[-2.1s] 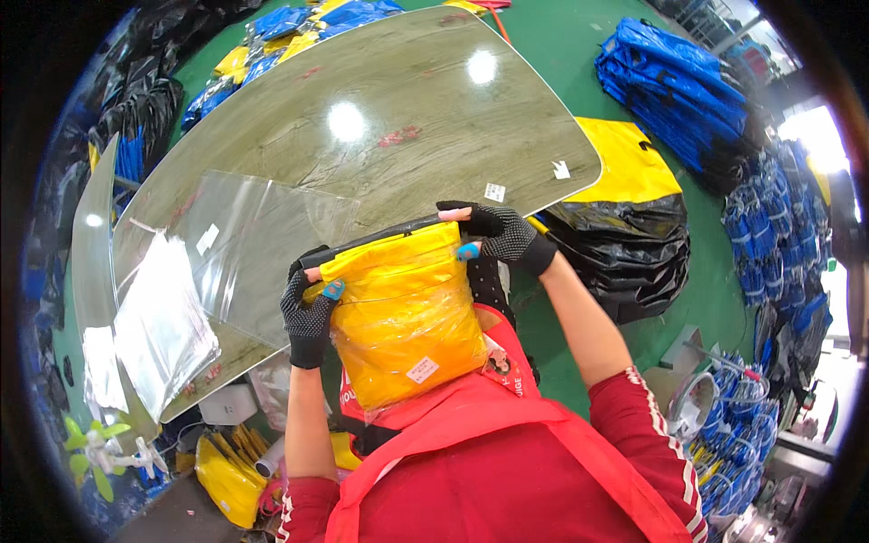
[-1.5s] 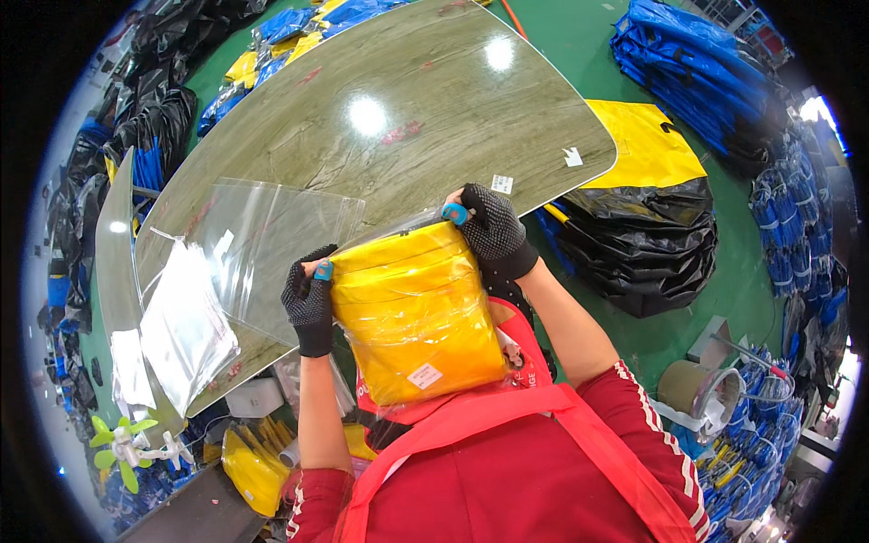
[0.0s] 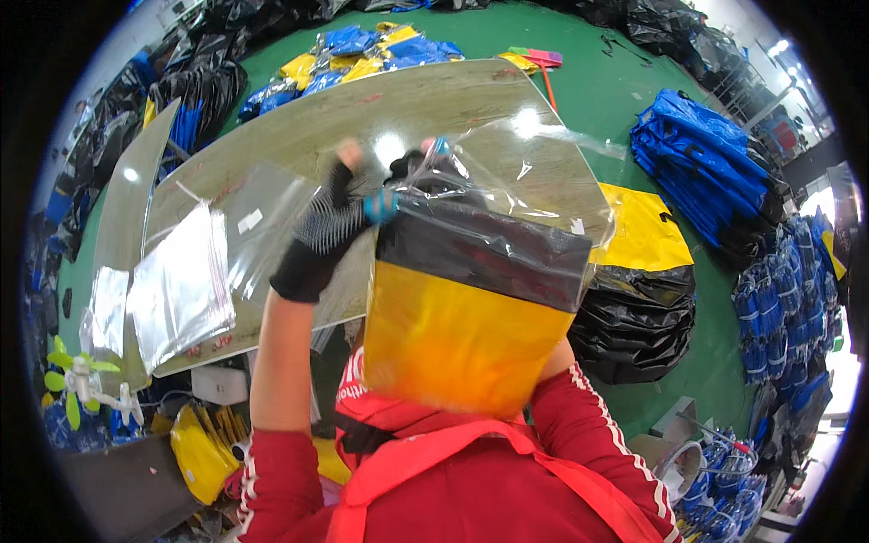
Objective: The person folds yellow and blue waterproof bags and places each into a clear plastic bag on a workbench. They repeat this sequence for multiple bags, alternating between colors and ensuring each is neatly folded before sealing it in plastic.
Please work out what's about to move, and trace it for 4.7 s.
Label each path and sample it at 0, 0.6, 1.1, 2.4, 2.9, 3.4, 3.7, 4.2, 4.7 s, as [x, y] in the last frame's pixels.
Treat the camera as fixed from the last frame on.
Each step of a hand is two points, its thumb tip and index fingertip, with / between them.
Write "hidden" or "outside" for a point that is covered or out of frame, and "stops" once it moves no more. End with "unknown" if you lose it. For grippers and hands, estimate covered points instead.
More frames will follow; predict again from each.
folded yellow and black bag in clear plastic sleeve: [468, 305] [430, 333] [442, 327] [413, 335] [337, 267] [401, 43] stops
yellow and black waterproof bag: [638, 265] [638, 265] [638, 265] [638, 265] [628, 263] [676, 127] [507, 191] [457, 235] [439, 213]
left hand: [399, 173]/[367, 142] [370, 247]/[371, 243] [351, 195]/[366, 193] [298, 256]/[302, 230] [299, 188]/[304, 171] [356, 183]/[374, 175] [314, 157]/[335, 146] [224, 230]/[231, 205] [572, 208]/[562, 192]
right hand: [484, 196]/[453, 196] [466, 228]/[466, 230] [423, 180]/[413, 155] [489, 260]/[481, 230] [564, 279]/[569, 270] [655, 215]/[652, 209] [533, 388]/[530, 378] [610, 218]/[633, 209] [589, 170]/[578, 175]

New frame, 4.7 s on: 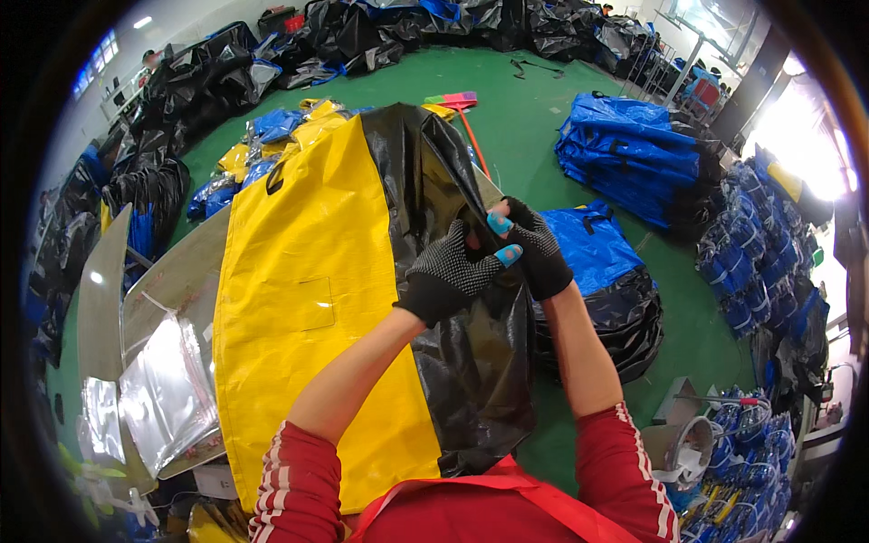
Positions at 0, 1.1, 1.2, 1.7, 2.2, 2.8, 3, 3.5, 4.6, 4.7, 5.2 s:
yellow and black waterproof bag: [367, 299] [355, 314] [354, 314] [376, 303] [368, 311] [377, 326] [396, 312] [421, 297] [401, 318] [387, 315] [386, 304]
left hand: [491, 257]/[480, 243] [417, 281]/[413, 260] [406, 278]/[399, 251] [433, 265]/[427, 242] [483, 304]/[466, 259] [438, 337]/[446, 310] [497, 369]/[511, 341] [511, 370]/[514, 337] [498, 374]/[509, 340] [496, 365]/[502, 329] [239, 250]/[238, 256]
right hand: [496, 218]/[489, 224] [483, 246]/[488, 245] [485, 240]/[491, 243] [563, 199]/[563, 214] [422, 259]/[413, 211] [453, 232]/[459, 209] [573, 289]/[575, 292] [541, 347]/[529, 354] [578, 329]/[591, 311] [475, 300]/[476, 259] [470, 250]/[482, 211]

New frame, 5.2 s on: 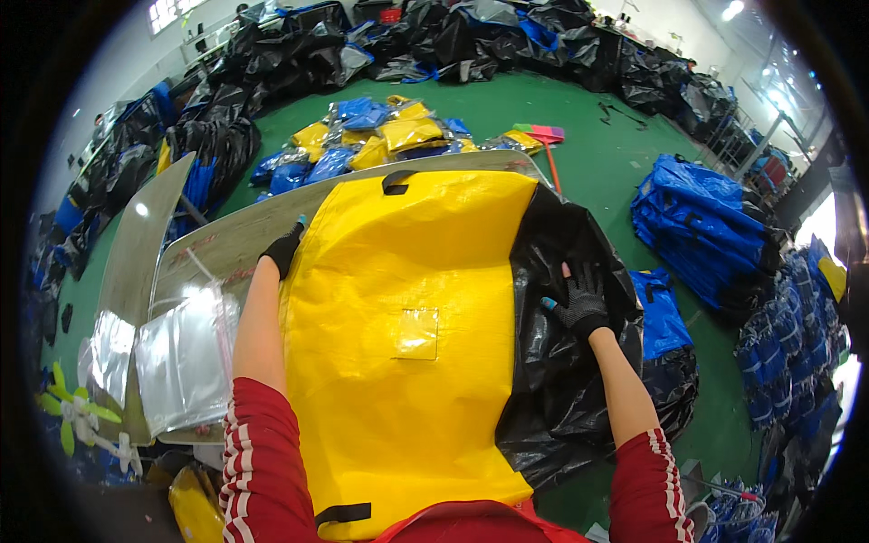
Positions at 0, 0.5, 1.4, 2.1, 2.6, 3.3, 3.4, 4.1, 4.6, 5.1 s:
yellow and black waterproof bag: [455, 339] [417, 342] [422, 377] [430, 385] [444, 356] [445, 354] [435, 335] [404, 339] [409, 351] [424, 347]
left hand: [304, 237]/[301, 242] [239, 273]/[227, 271] [279, 313]/[280, 304] [404, 313]/[392, 284] [452, 303]/[445, 261] [526, 371]/[549, 340] [527, 370]/[547, 334] [271, 469]/[269, 455] [232, 415]/[212, 385] [366, 354]/[372, 326]
right hand: [545, 301]/[566, 264] [525, 257]/[514, 229] [528, 328]/[505, 320] [525, 316]/[527, 277] [583, 209]/[579, 187] [569, 380]/[572, 369] [545, 326]/[540, 315] [527, 314]/[544, 309] [511, 310]/[529, 296] [503, 391]/[502, 371]

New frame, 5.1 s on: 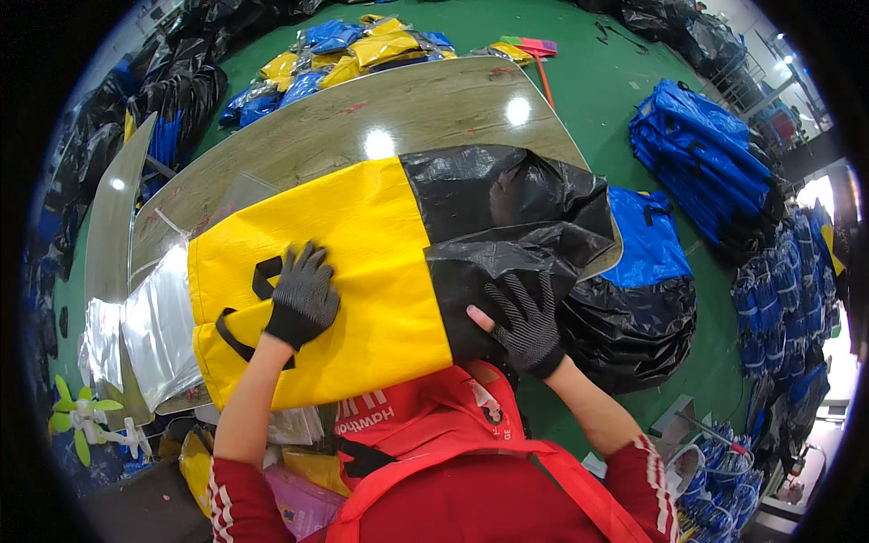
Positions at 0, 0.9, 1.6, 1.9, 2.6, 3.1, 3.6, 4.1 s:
yellow and black waterproof bag: [401, 271] [394, 260] [400, 272] [406, 269] [419, 262] [431, 263] [360, 282] [368, 281]
left hand: [341, 284]/[344, 253] [235, 325]/[238, 294] [227, 321]/[228, 318] [224, 294]/[206, 285] [461, 279]/[461, 223] [509, 277]/[498, 217] [447, 358]/[463, 319] [401, 287]/[410, 246]
right hand: [491, 319]/[489, 296] [457, 188]/[476, 185] [492, 206]/[509, 216] [493, 205]/[507, 212] [534, 221]/[538, 189] [616, 254]/[621, 242] [393, 286]/[398, 223] [452, 277]/[475, 218]

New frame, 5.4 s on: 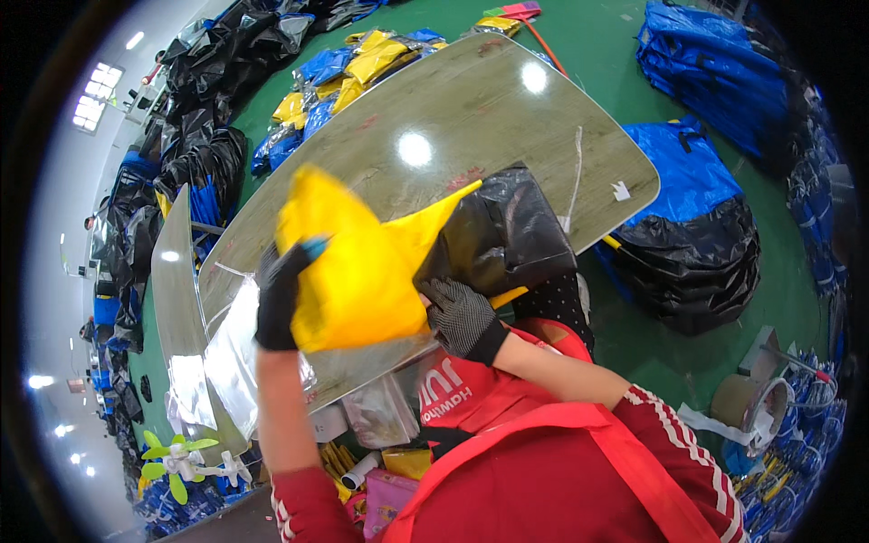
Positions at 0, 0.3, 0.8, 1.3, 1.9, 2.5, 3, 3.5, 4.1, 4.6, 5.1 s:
yellow and black waterproof bag: [414, 258] [476, 234] [470, 236] [512, 191] [535, 259] [559, 269] [560, 296] [460, 367] [465, 362] stops
clear plastic bag with white label: hidden [371, 297] [371, 297] [371, 297] [371, 297] [370, 281] [374, 281] [359, 286] [373, 265] [381, 256] [390, 254]
left hand: [315, 240]/[327, 223] [532, 239]/[523, 186] [500, 220]/[496, 190] [528, 264]/[493, 202] [550, 292]/[541, 248] [427, 281]/[413, 248] [436, 295]/[426, 289] [419, 311]/[420, 289] [425, 328]/[419, 308] [424, 333]/[418, 310] [416, 330]/[412, 324]
right hand: [433, 323]/[422, 299] [439, 328]/[430, 303] [503, 277]/[505, 217] [567, 244]/[559, 206] [574, 288]/[569, 274] [614, 284]/[603, 261] [612, 290]/[600, 261] [515, 326]/[516, 300] [479, 274]/[479, 269] [487, 288]/[490, 275] [501, 279]/[498, 272]

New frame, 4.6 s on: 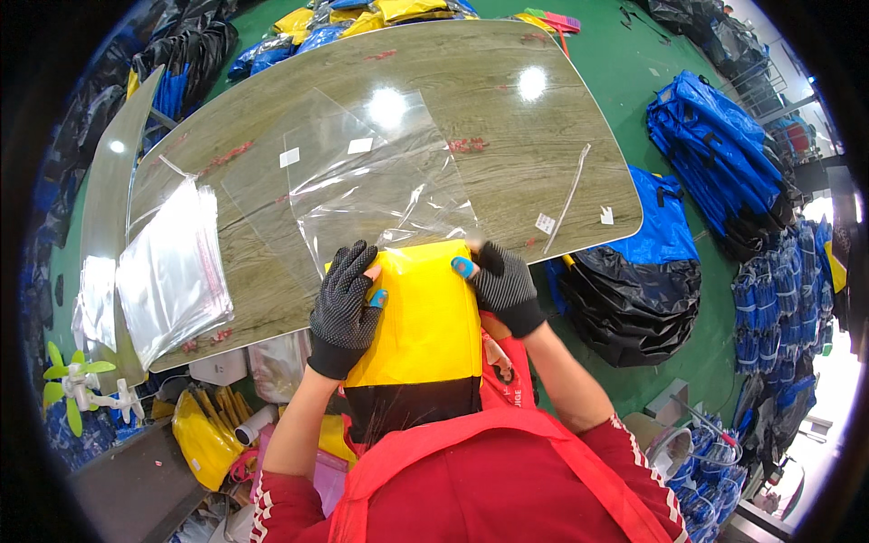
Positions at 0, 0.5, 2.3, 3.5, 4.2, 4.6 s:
yellow and black waterproof bag: [411, 333] [413, 331] [453, 342] [432, 341] [435, 350] [487, 353]
clear plastic bag with white label: [377, 187] [386, 190] [455, 296] [440, 319] [444, 343] [513, 375]
left hand: [375, 291]/[376, 264] [365, 286]/[362, 278] [414, 377]/[407, 335] [377, 336]/[380, 317] [381, 365]/[384, 347] [395, 328]/[395, 286]
right hand: [457, 262]/[460, 250] [475, 257]/[468, 250] [504, 393]/[500, 357] [494, 364]/[485, 313] [493, 377]/[496, 324] [535, 231]/[498, 225]

